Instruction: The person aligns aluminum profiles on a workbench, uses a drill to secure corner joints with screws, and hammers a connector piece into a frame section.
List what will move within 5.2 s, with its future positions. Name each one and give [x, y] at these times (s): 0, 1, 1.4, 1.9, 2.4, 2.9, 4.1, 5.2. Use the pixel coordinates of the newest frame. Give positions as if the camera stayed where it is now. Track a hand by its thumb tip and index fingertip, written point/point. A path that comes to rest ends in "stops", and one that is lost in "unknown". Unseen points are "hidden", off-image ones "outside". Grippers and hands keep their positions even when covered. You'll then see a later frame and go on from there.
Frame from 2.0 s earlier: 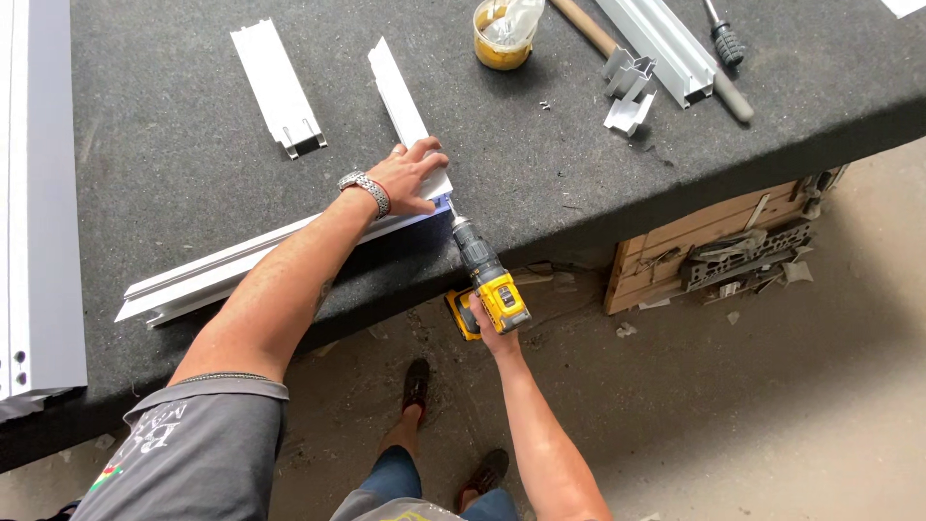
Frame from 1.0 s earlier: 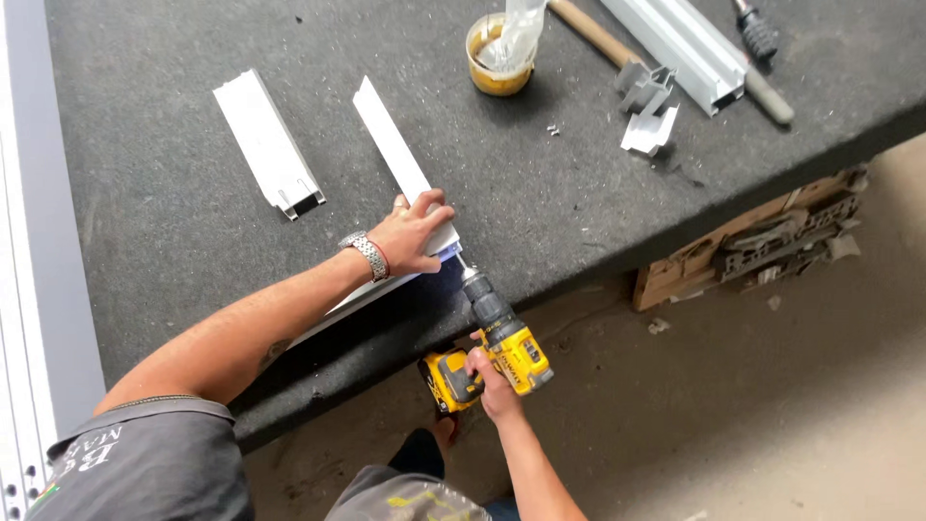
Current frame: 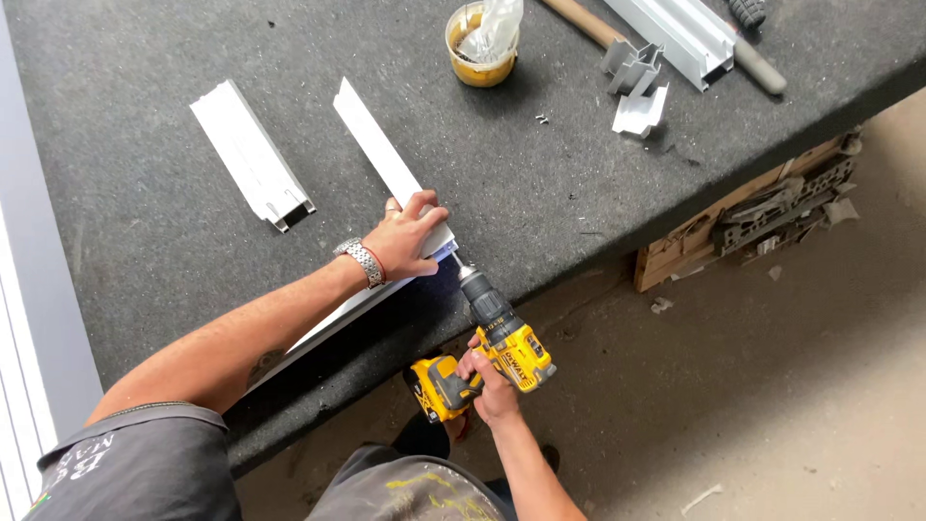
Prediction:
yellow cordless drill: [502, 339] [502, 326] [591, 347] [639, 188] [636, 188] [669, 183] [698, 177] [730, 224]
L-shaped white aluminum frame: [354, 307] [350, 303] [386, 293] [338, 330] [338, 330] [338, 330] [337, 340] [315, 353]
small screw: [543, 122] [543, 122] [543, 122] [543, 122] [534, 123] [522, 126] [526, 138] [558, 214]
left hand: [430, 261]/[442, 217] [429, 258]/[442, 214] [434, 246]/[433, 190] [498, 177]/[495, 162] [537, 144]/[535, 137] [514, 125]/[517, 120] [461, 266]/[442, 200] [470, 204]/[436, 267]
right hand: [473, 350]/[472, 342] [472, 338]/[471, 338] [548, 348]/[545, 371] [598, 191]/[607, 192] [608, 189]/[614, 185] [642, 205]/[647, 194] [656, 217]/[635, 214] [699, 266]/[695, 278]

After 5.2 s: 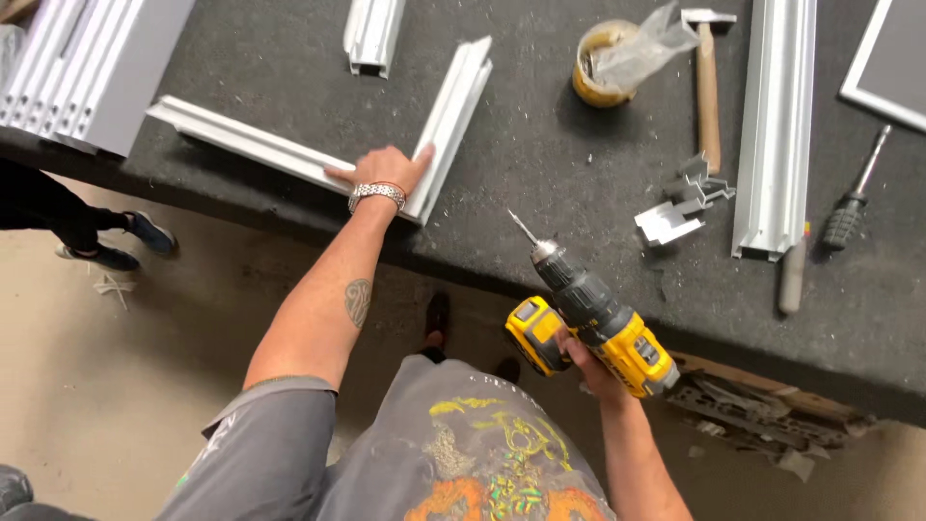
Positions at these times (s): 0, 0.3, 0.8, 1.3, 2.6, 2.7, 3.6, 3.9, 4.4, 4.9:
yellow cordless drill: [611, 333] [596, 331] [545, 300] [522, 307] [514, 249] [515, 247] [522, 231] [524, 228] [529, 221] [527, 220]
L-shaped white aluminum frame: [307, 164] [303, 163] [290, 157] [286, 164] [264, 153] [263, 149] [262, 153] [258, 149] [252, 148] [253, 154]
small screw: [512, 214] [492, 214] [454, 218] [453, 220] [424, 212] [424, 210] stops
left hand: [450, 144]/[401, 170] [445, 139]/[412, 169] [427, 150]/[408, 129] [395, 212]/[422, 181] [405, 208]/[424, 191] stops
right hand: [561, 337]/[554, 343] [534, 340]/[538, 338] [507, 317]/[505, 326] [488, 324]/[486, 343] [488, 284]/[490, 288] [487, 284]/[490, 288] [495, 273]/[498, 280] stops

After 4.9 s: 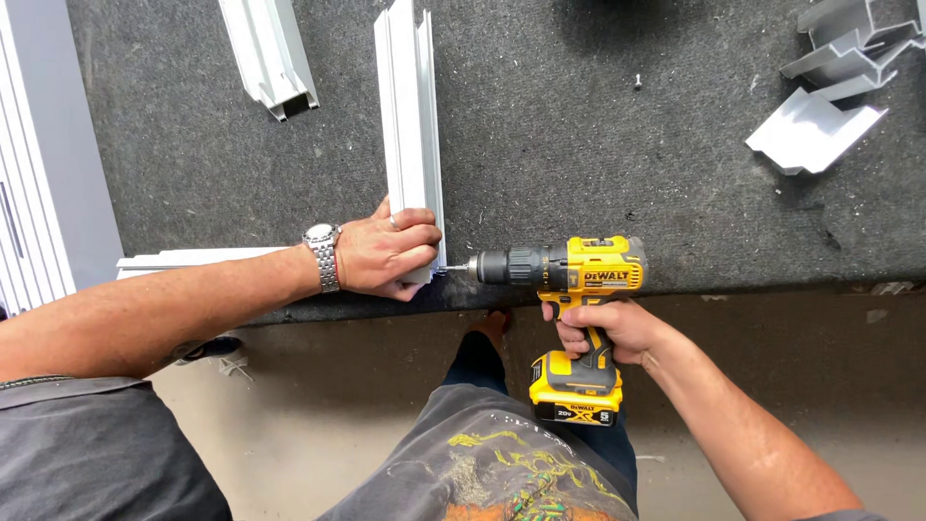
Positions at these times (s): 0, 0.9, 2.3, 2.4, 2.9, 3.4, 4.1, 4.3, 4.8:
yellow cordless drill: [579, 275] [554, 288] [589, 231] [604, 209] [609, 216] stops
L-shaped white aluminum frame: [253, 253] [247, 261] [316, 269] [312, 269] [325, 268] [238, 266] [255, 262] stops
left hand: [421, 283]/[429, 256] [413, 286]/[416, 261] [340, 278]/[314, 251] [343, 279]/[313, 250] [345, 283]/[317, 256] [361, 274]/[332, 248] [381, 261]/[353, 248] [382, 263]/[354, 248] [392, 264]/[359, 241]
right hand: [558, 315]/[575, 329] [535, 323]/[550, 334] [575, 219]/[615, 196] [584, 241]/[658, 217] [380, 162]/[420, 165] [372, 171]/[419, 177] [380, 160]/[429, 167] stops

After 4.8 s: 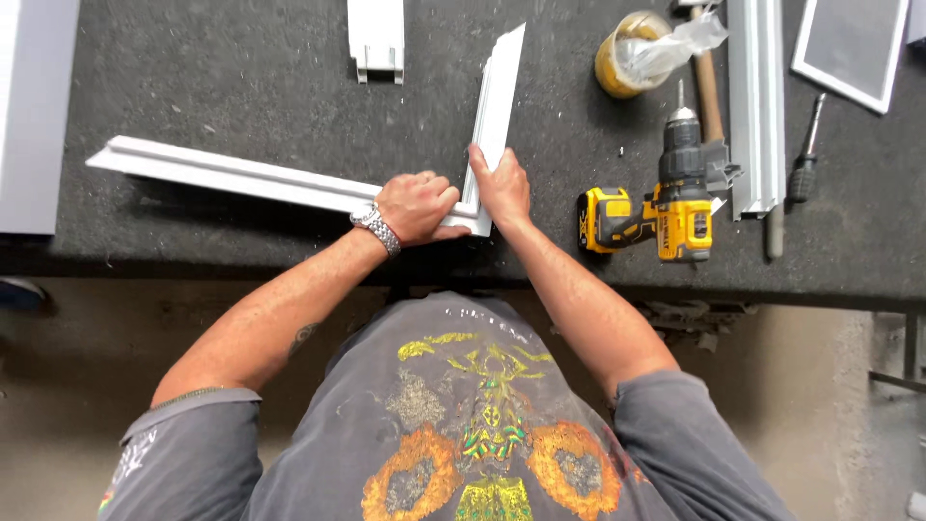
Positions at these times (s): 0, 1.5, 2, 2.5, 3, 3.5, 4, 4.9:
yellow cordless drill: [677, 210] [676, 142] [681, 157] stops
L-shaped white aluminum frame: [340, 195] [546, 95] [588, 77] [563, 92] [557, 34] [569, 43] stops
aluminum corner connector: [716, 204] [716, 204] [716, 204] [693, 207] [648, 261] [543, 240] [517, 227] [540, 204]
left hand: [467, 227]/[443, 202] [515, 143]/[486, 103] [506, 163]/[488, 128] [498, 177]/[485, 133] [534, 115]/[517, 94] [518, 290]/[537, 234] [506, 239]/[512, 224] [519, 213]/[530, 201]
right hand: [474, 145]/[493, 163] [610, 162]/[628, 156] [656, 219]/[677, 202] [676, 213]/[703, 204] [639, 265]/[653, 262] [534, 243]/[544, 229] [523, 251]/[527, 226] [541, 219]/[545, 206]

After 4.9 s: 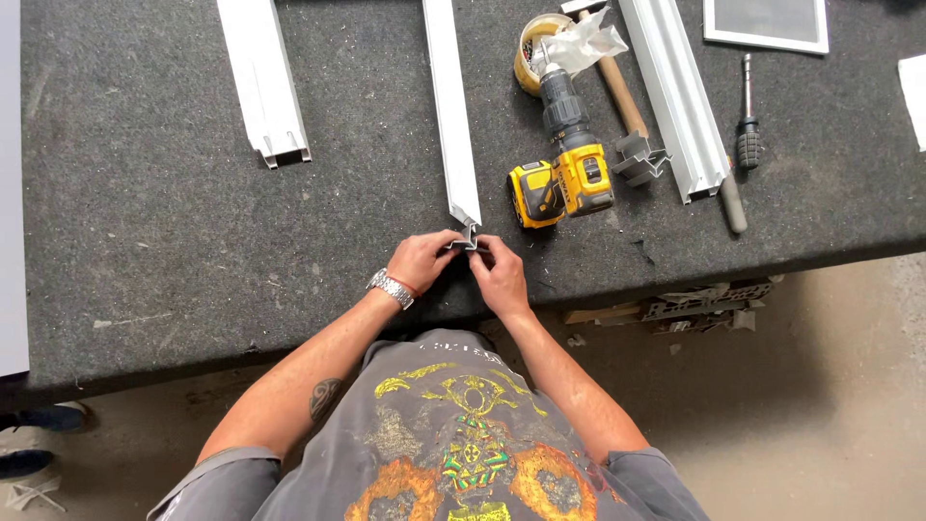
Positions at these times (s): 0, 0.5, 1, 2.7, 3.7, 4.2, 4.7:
L-shaped white aluminum frame: [450, 90] [450, 90] [454, 65] outside outside outside outside
aluminum corner connector: [466, 240] [477, 228] [489, 224] hidden outside outside outside
left hand: [454, 252]/[461, 238] [465, 240]/[471, 228] [467, 184]/[499, 180] outside outside outside outside
right hand: [472, 254]/[473, 240] [475, 243]/[488, 227] [489, 233]/[498, 223] unknown

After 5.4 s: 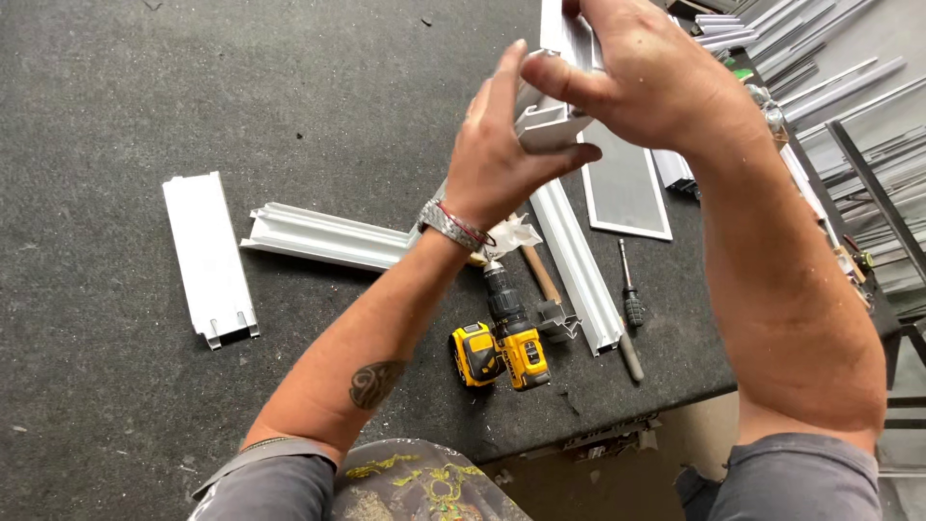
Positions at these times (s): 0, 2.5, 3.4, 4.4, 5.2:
L-shaped white aluminum frame: [383, 250] [332, 248] [413, 235] [347, 330] [348, 366]
aluminum corner connector: [564, 43] [557, 31] [491, 99] [338, 154] [296, 210]
left hand: [594, 159]/[516, 43] [561, 130]/[522, 29] [465, 209]/[487, 152] [265, 245]/[283, 194] [113, 469]/[146, 293]
right hand: [530, 67]/[563, 31] [548, 44]/[546, 12] [544, 145]/[496, 70] [519, 347]/[540, 168] [289, 361]/[395, 223]

